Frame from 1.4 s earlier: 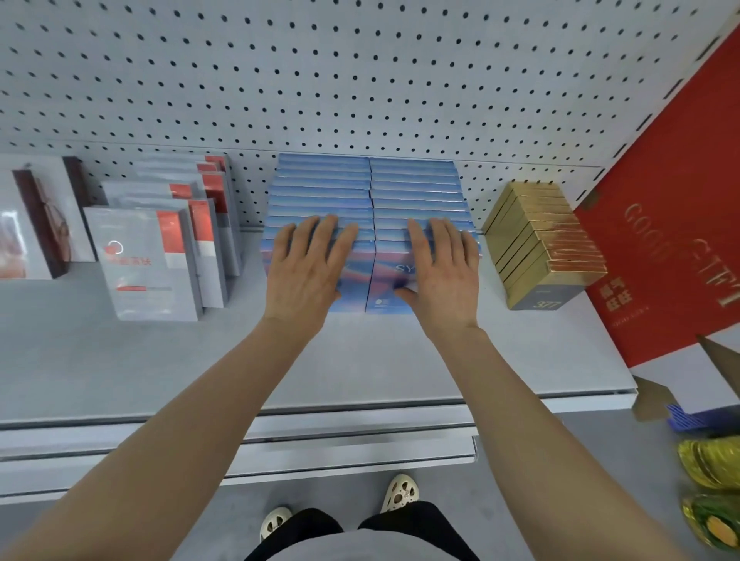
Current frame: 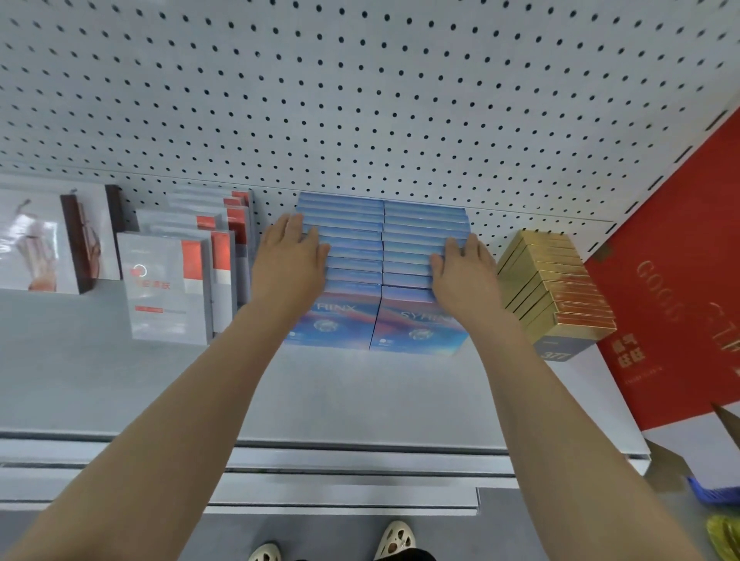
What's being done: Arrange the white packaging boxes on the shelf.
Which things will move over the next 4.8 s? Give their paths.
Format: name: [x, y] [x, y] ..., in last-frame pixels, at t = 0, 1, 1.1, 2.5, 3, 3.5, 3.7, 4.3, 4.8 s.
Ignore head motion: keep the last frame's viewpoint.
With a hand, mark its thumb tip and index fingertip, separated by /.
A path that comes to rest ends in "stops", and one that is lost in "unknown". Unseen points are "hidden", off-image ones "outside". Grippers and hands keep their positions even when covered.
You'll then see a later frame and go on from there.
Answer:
stack of white boxes with red labels: [185, 267] [185, 267] [171, 266] [170, 230] stops
left hand: [322, 243]/[309, 230] [167, 294]/[140, 234] [144, 293]/[117, 221] [166, 250]/[152, 190] [167, 250]/[152, 189] [165, 256]/[144, 191] [162, 256]/[142, 193] [37, 264]/[19, 214] outside
right hand: [445, 248]/[454, 247] [256, 263]/[242, 225] [210, 275]/[205, 226] [160, 197]/[205, 186] [163, 195]/[210, 185] [181, 255]/[181, 194] [181, 257]/[182, 196] [70, 229]/[101, 180] [50, 248]/[90, 183]

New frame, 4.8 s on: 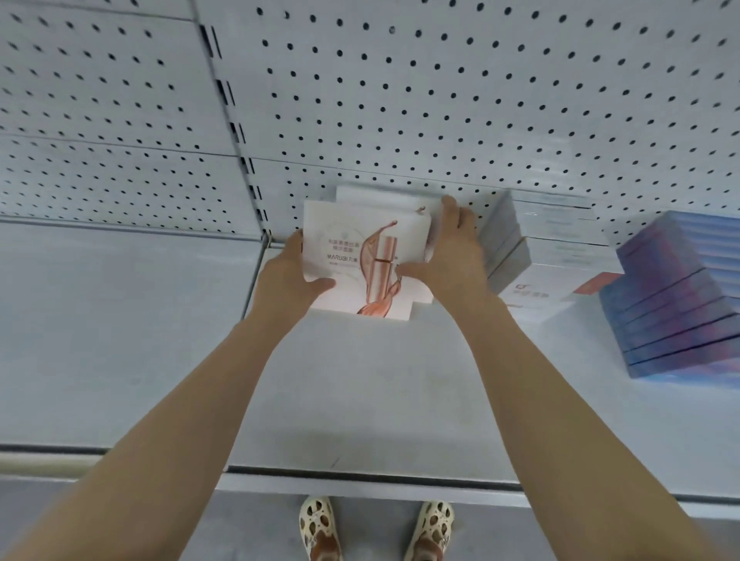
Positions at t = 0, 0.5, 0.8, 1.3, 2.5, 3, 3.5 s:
pair of white boxes with cosmetic bottle picture: [367, 253] [337, 233] [333, 218] [328, 217] [343, 220] stops
left hand: [331, 281]/[304, 235] [307, 255]/[275, 215] [309, 237]/[276, 199] [307, 232]/[272, 184] [501, 286]/[497, 224] [504, 305]/[498, 228] [502, 292]/[500, 226]
right hand: [398, 272]/[443, 198] [383, 250]/[389, 196] [375, 241]/[384, 185] [367, 230]/[377, 185] [539, 278]/[583, 212] [546, 291]/[564, 221] [546, 286]/[563, 221]

